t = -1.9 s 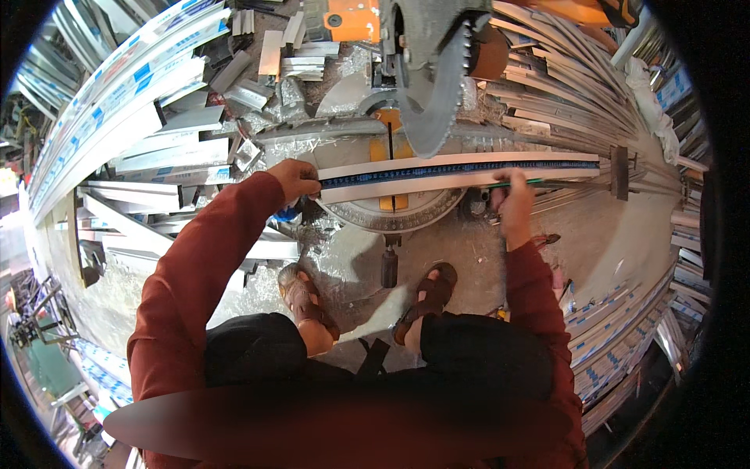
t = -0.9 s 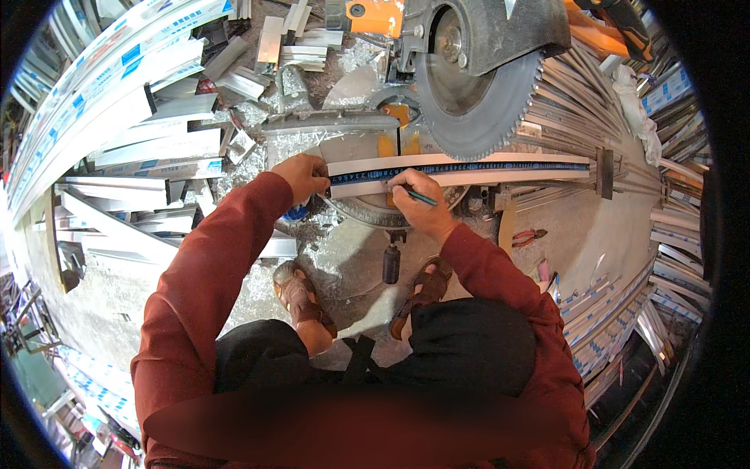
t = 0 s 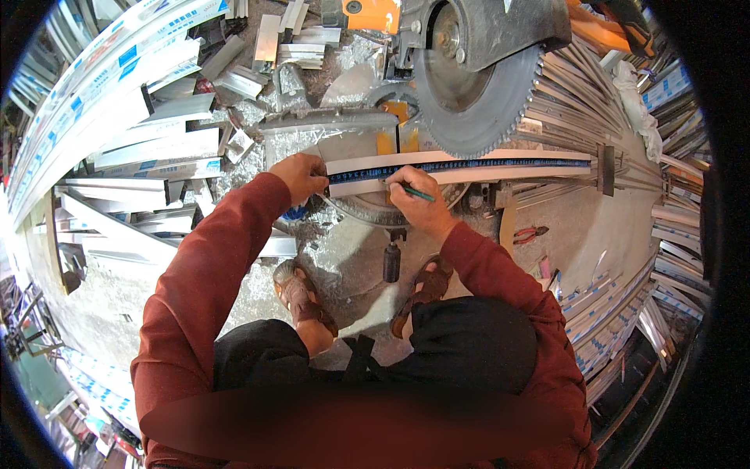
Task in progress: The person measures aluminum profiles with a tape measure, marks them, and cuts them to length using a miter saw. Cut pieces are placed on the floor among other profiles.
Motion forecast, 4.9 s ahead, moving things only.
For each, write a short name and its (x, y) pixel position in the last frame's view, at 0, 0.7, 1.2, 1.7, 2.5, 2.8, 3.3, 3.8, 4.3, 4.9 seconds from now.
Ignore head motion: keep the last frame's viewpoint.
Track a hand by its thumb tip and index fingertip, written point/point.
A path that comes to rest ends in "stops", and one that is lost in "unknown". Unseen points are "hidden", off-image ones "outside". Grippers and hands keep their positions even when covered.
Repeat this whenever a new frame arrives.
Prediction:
wide flat aluminum profile: (459, 166) (463, 166) (511, 179) (506, 180) (489, 172) (479, 161) (485, 148) (482, 144) hidden hidden
blue tape measure: (293, 212) (292, 212) (292, 235) (389, 308) (407, 303) stops
green pencil: (416, 192) (436, 188) hidden hidden (463, 232) stops
orange miter saw: (469, 61) (469, 61) (469, 61) (469, 61) (469, 61) (469, 61) (469, 61) (483, 29) (481, 154) (447, 214)
left hand: (323, 183)/(320, 180) (323, 180)/(313, 177) (351, 199)/(336, 197) (420, 285)/(409, 282) (342, 207)/(323, 195) (329, 171)/(315, 164) (332, 146)/(321, 138) outside (573, 244)/(566, 189) (577, 277)/(566, 222)
right hand: (395, 188)/(395, 185) (416, 185)/(412, 193) (510, 285)/(504, 283) (558, 332)/(552, 329) (510, 213)/(525, 175) (508, 180)/(513, 141) (486, 164)/(503, 133) (487, 165)/(501, 137) (489, 151)/(491, 140) (488, 161)/(499, 144)

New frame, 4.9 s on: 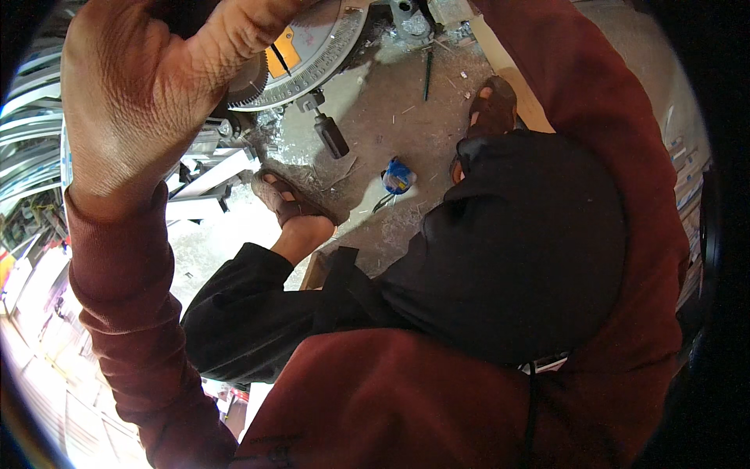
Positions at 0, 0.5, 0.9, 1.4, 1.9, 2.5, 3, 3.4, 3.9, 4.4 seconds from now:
orange miter saw: (240, 64) (241, 66) outside outside (193, 6) (203, 20) (212, 17) (209, 8) outside outside
left hand: (426, 8)/outside (450, 31)/outside outside (318, 42)/outside (318, 43)/outside (318, 69)/(269, 1) (329, 78)/(272, 15) (340, 49)/outside (342, 31)/outside (348, 24)/outside

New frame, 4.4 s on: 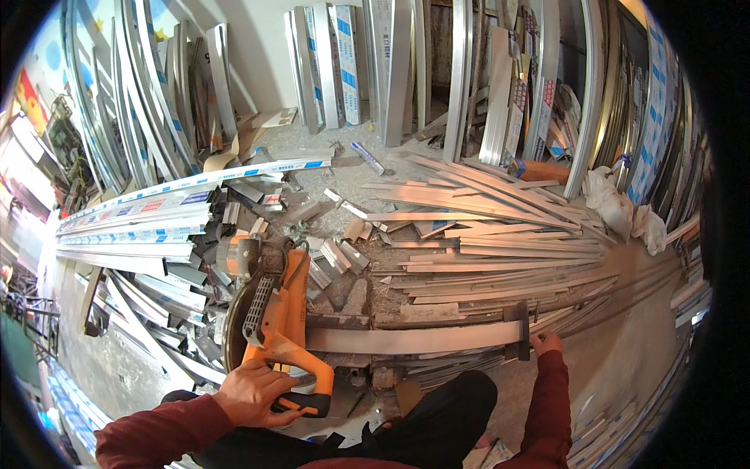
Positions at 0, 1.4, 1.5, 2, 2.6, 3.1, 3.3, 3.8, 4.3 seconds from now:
blue tape measure: hidden hidden hidden hidden hidden hidden (356, 448) hidden outside
green pencil: (356, 402) (356, 402) (356, 402) (356, 402) hidden hidden hidden outside outside
orange miter saw: (275, 314) (274, 317) (267, 318) (274, 310) (238, 339) (275, 315) (273, 312) (274, 242) (269, 237)
left hand: (299, 412)/(293, 385) (294, 415)/(292, 388) (291, 418)/(292, 389) (294, 406)/(294, 383) (301, 411)/(296, 390) (290, 420)/(306, 392) (279, 404)/(300, 380) (284, 280)/(288, 243) (294, 291)/(294, 256)
right hand: (535, 337)/(540, 338) (557, 332)/(551, 337) (563, 335)/(556, 337) (443, 434)/(448, 428) (295, 436)/(300, 425) (310, 445)/(323, 439) (338, 456)/(352, 449) outside outside

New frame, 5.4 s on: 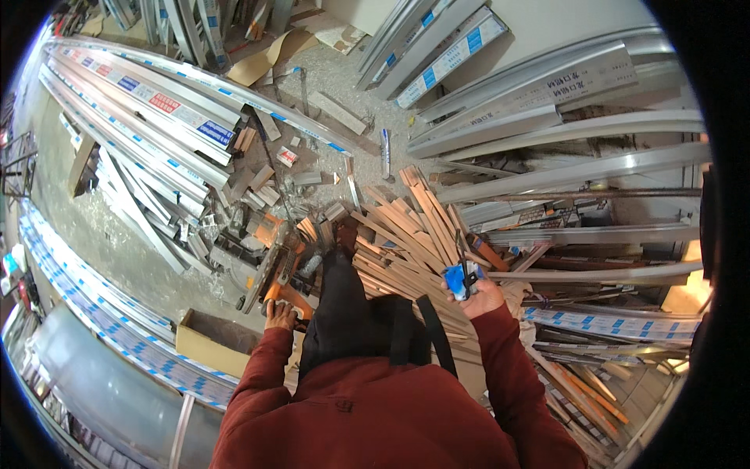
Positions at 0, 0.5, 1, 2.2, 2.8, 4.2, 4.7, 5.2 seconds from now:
blue tape measure: (461, 279) (489, 203) (470, 74) (424, 37) (501, 181) (487, 25) outside outside
green pencil: (462, 258) (494, 196) (473, 75) hidden hidden hidden hidden hidden
orange miter saw: (275, 270) (272, 274) (247, 239) stops
plain silver aluminum profile: (393, 35) (393, 35) (393, 35) (393, 35) (393, 35) outside (262, 44) (298, 124)
left hand: (297, 323)/(293, 315) (318, 317)/(311, 305) (365, 233)/(357, 228) (415, 35)/(403, 36) outside unknown
right hand: (480, 280)/(464, 258) (505, 179)/(478, 187) (475, 57)/(456, 59) (416, 31)/(410, 29) (494, 156)/(487, 177) outside/(458, 15) outside outside

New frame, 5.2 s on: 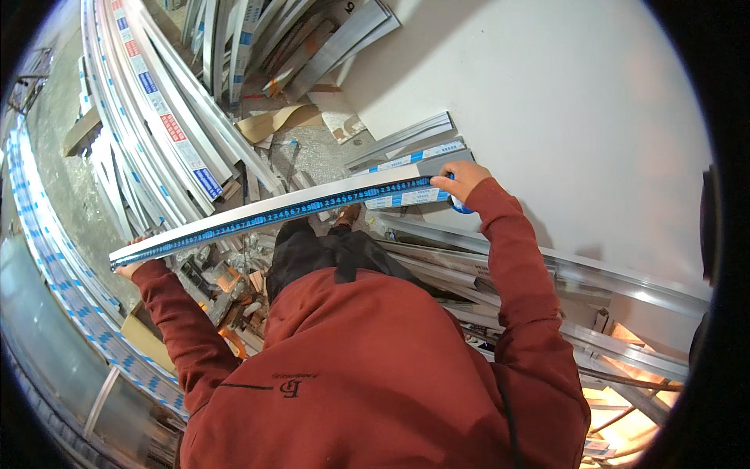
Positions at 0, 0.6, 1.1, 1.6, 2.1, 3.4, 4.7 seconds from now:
blue tape measure: (461, 202) (458, 202) (455, 203) (442, 224) (440, 272) (413, 297) (408, 232)
plain silver aluminum profile: (275, 211) (277, 212) (275, 214) (274, 239) (320, 133) (380, 118) (380, 118)
aluminum profile with blue-white film: (410, 158) (410, 158) (410, 158) (410, 158) (410, 158) (400, 160) (274, 180)
left hand: (114, 269)/(129, 242) (118, 269)/(137, 242) (119, 269)/(137, 243) (129, 282)/(145, 255) (324, 95)/(309, 85) (434, 158)/(440, 144) (154, 154)/(187, 134)
right hand: (431, 180)/(445, 181) (431, 181)/(445, 184) (428, 183)/(442, 184) (415, 208)/(423, 207) (436, 246)/(429, 257) (422, 282)/(409, 290) (388, 206)/(396, 209)

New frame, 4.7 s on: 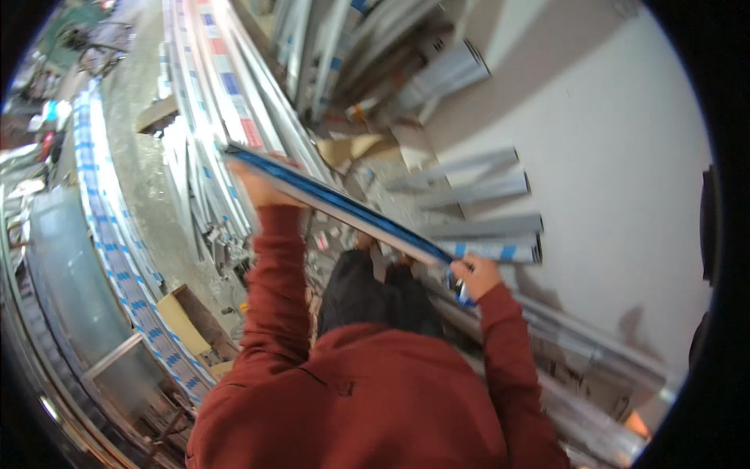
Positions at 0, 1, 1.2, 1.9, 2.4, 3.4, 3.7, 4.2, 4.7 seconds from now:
blue tape measure: (465, 293) (513, 295) (486, 322) (450, 346) (444, 347) (456, 351) (465, 321) (471, 295) (516, 287)
aluminum profile with blue-white film: (346, 215) (359, 239) (331, 198) (434, 123) (435, 139) stops
gray rectangular aluminum tube: (486, 227) (486, 227) (486, 227) (486, 227) (486, 227) (406, 209) (351, 180) (342, 214) (341, 248)
left hand: (231, 167)/(267, 155) (191, 179)/(207, 180) (250, 128)/(262, 133) (458, 133)/(449, 114) (483, 149)/(481, 138) (429, 217)/(422, 193) (328, 168)/(335, 146) (241, 205)/(279, 177) (193, 214)/(227, 200)
right hand: (452, 265)/(459, 268) (499, 268)/(507, 272) (474, 298)/(473, 305) (463, 329)/(447, 335) (458, 334)/(442, 337) (472, 333)/(455, 340) (466, 296)/(459, 306) (457, 267)/(462, 272) (500, 259)/(513, 261)

